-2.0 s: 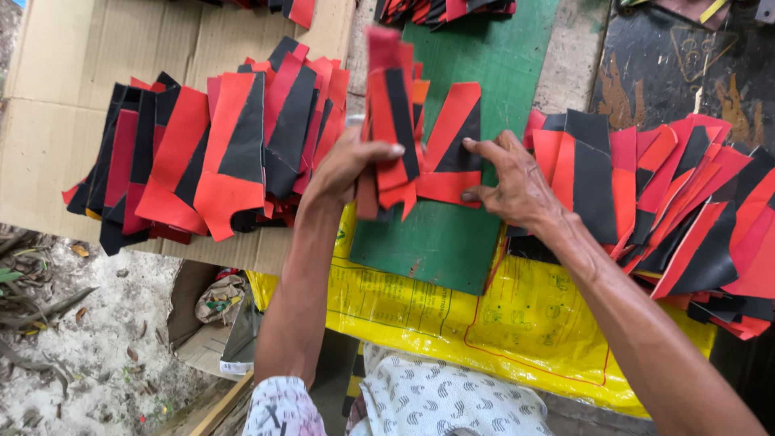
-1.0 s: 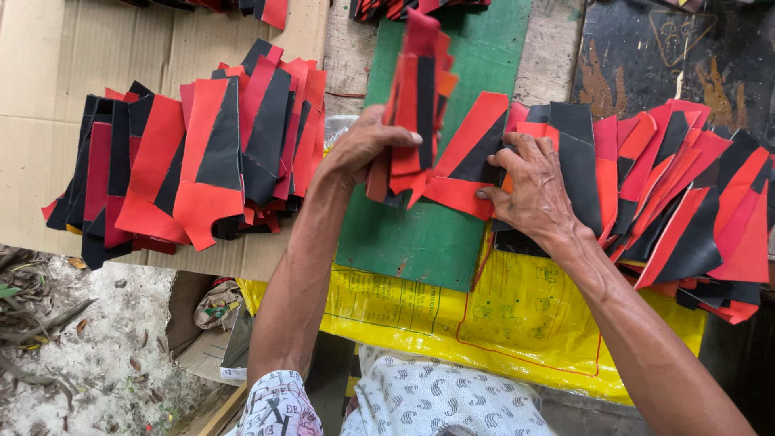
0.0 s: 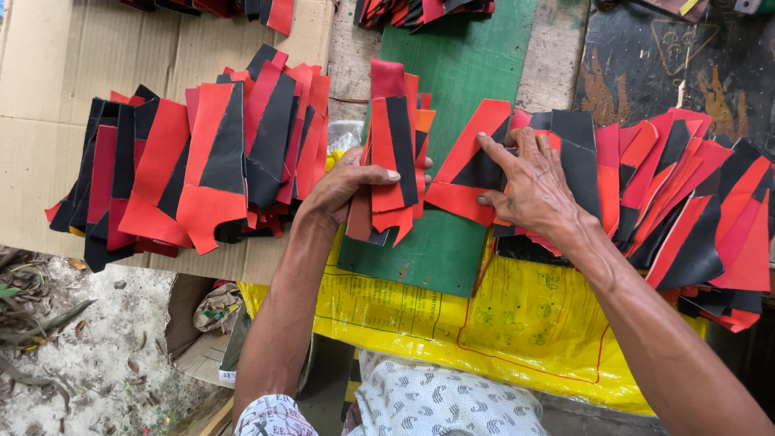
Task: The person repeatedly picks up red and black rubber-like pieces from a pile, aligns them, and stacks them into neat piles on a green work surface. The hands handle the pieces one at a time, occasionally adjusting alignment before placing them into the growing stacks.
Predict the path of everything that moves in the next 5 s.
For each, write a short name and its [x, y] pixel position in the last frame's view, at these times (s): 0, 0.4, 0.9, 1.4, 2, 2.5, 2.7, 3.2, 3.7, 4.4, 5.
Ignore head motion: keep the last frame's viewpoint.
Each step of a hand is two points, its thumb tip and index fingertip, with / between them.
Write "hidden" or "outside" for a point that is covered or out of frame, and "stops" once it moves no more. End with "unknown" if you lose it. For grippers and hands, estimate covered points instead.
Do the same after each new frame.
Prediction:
bundle of red and black strips: [391, 155] [380, 158] [393, 168] [399, 180] [399, 178] [369, 186] [393, 198] [429, 186] [430, 184] [389, 183] [383, 187]
narrow red and black strip with crimson tip: [392, 139] [380, 140] [394, 153] [400, 165] [401, 165] [365, 173] [391, 186] [434, 171] [435, 171] [387, 167] [380, 173]
left hand: [394, 179]/[412, 147] [385, 180]/[402, 146] [396, 191]/[415, 162] [403, 202]/[416, 174] [404, 198]/[419, 169] [371, 211]/[388, 174] [388, 221]/[407, 188] [424, 212]/[436, 188] [428, 210]/[443, 184] [389, 202]/[404, 166] [381, 212]/[401, 175]
right hand: [481, 205]/[483, 136] [481, 204]/[478, 119] [479, 194]/[482, 119] [471, 228]/[486, 165] [472, 225]/[487, 165] [467, 227]/[468, 158] [470, 230]/[468, 160] [491, 233]/[488, 148] [488, 230]/[498, 163] [477, 224]/[484, 168] [486, 204]/[485, 168]

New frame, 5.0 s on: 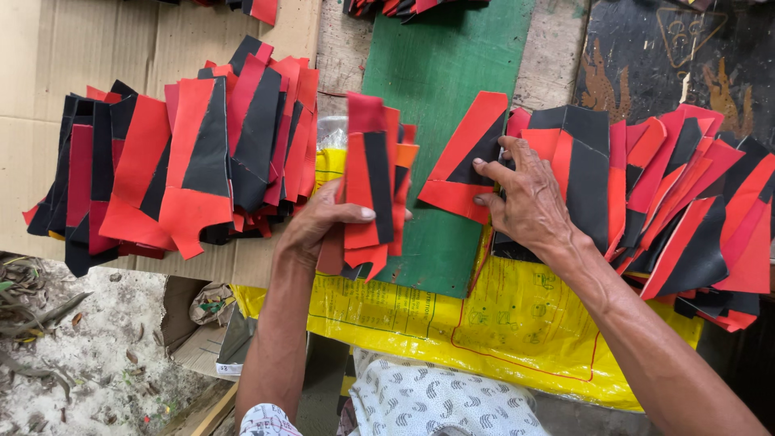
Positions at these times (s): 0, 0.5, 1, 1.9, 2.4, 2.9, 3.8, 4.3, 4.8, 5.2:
bundle of red and black strips: [372, 188] [412, 202] [407, 196] [364, 171] [386, 193] stops
narrow red and black strip with crimson tip: [368, 173] [418, 189] [414, 185] [360, 154] [386, 178] stops
left hand: [369, 215]/[390, 174] [406, 233]/[425, 206] [402, 226]/[421, 199] [361, 204]/[385, 167] [379, 217]/[399, 192] stops
right hand: [480, 202]/[479, 164] [479, 205]/[478, 163] [479, 203]/[481, 166] [469, 197]/[470, 132] [466, 193]/[461, 142] [478, 202]/[474, 112] [486, 204]/[474, 169] [492, 166]/[485, 149] [501, 110]/[499, 81] [509, 93]/[499, 84]

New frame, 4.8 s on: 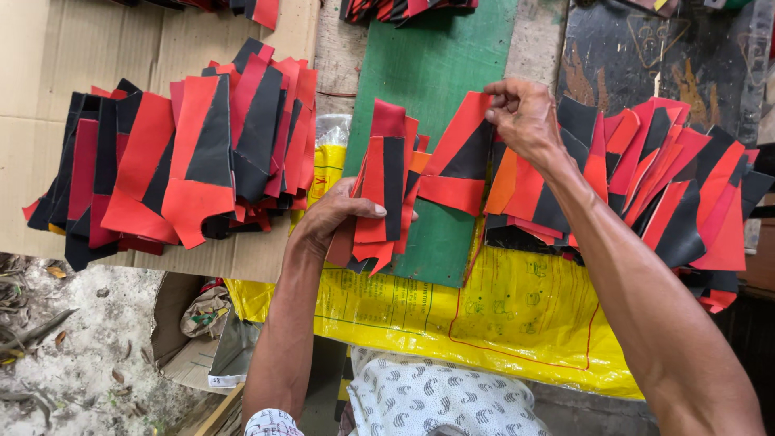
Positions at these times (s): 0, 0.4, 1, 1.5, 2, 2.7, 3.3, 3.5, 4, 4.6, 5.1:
bundle of red and black strips: [384, 189] [383, 186] [385, 187] [386, 189] [386, 188] [374, 196] [369, 212] [369, 210] [358, 203] [358, 192] [393, 156]
wide red piece with black triangle: [460, 159] [457, 159] [457, 159] [458, 161] [461, 163] [466, 166] [464, 160] [469, 162] [466, 163] [471, 151] [589, 180]
narrow red and black strip with crimson tip: [383, 173] [381, 173] [383, 173] [384, 175] [384, 176] [371, 183] [368, 197] [368, 195] [354, 187] [359, 174] [411, 138]
left hand: [379, 213]/[401, 184] [379, 210]/[401, 186] [381, 210]/[399, 187] [381, 211]/[402, 185] [381, 211]/[402, 184] [372, 221]/[392, 187] [368, 236]/[386, 194] [369, 234]/[388, 191] [356, 224]/[378, 174] [342, 190]/[379, 169] [388, 165]/[401, 143]
right hand: [492, 114]/[489, 88] [499, 99]/[489, 90] [500, 99]/[489, 84] [485, 108]/[491, 93] [494, 107]/[496, 93] [457, 194]/[485, 115] [428, 193]/[454, 158] [425, 205]/[456, 133] [437, 191]/[466, 111] [485, 109]/[511, 67] [595, 141]/[617, 99]

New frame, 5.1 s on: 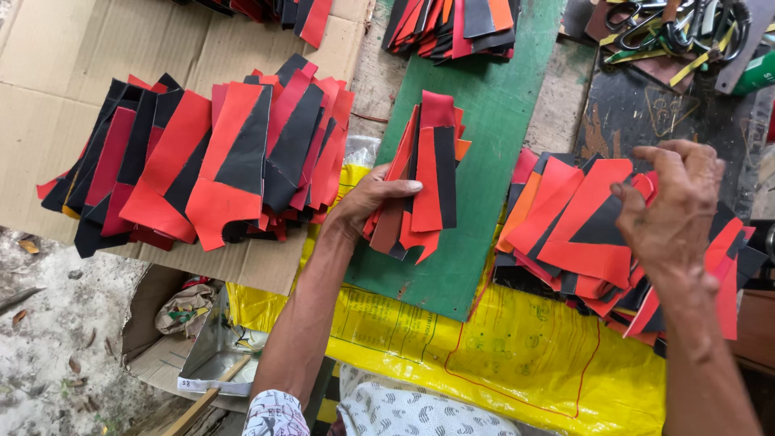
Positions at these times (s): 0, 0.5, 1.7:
narrow red and black strip with crimson tip: [436, 163] [442, 166] [475, 166]
left hand: [416, 185]/[428, 167] [422, 187]/[430, 166] [398, 179]/[414, 165]
right hand: [610, 192]/[635, 157] [451, 207]/[465, 183] [525, 148]/[520, 111]

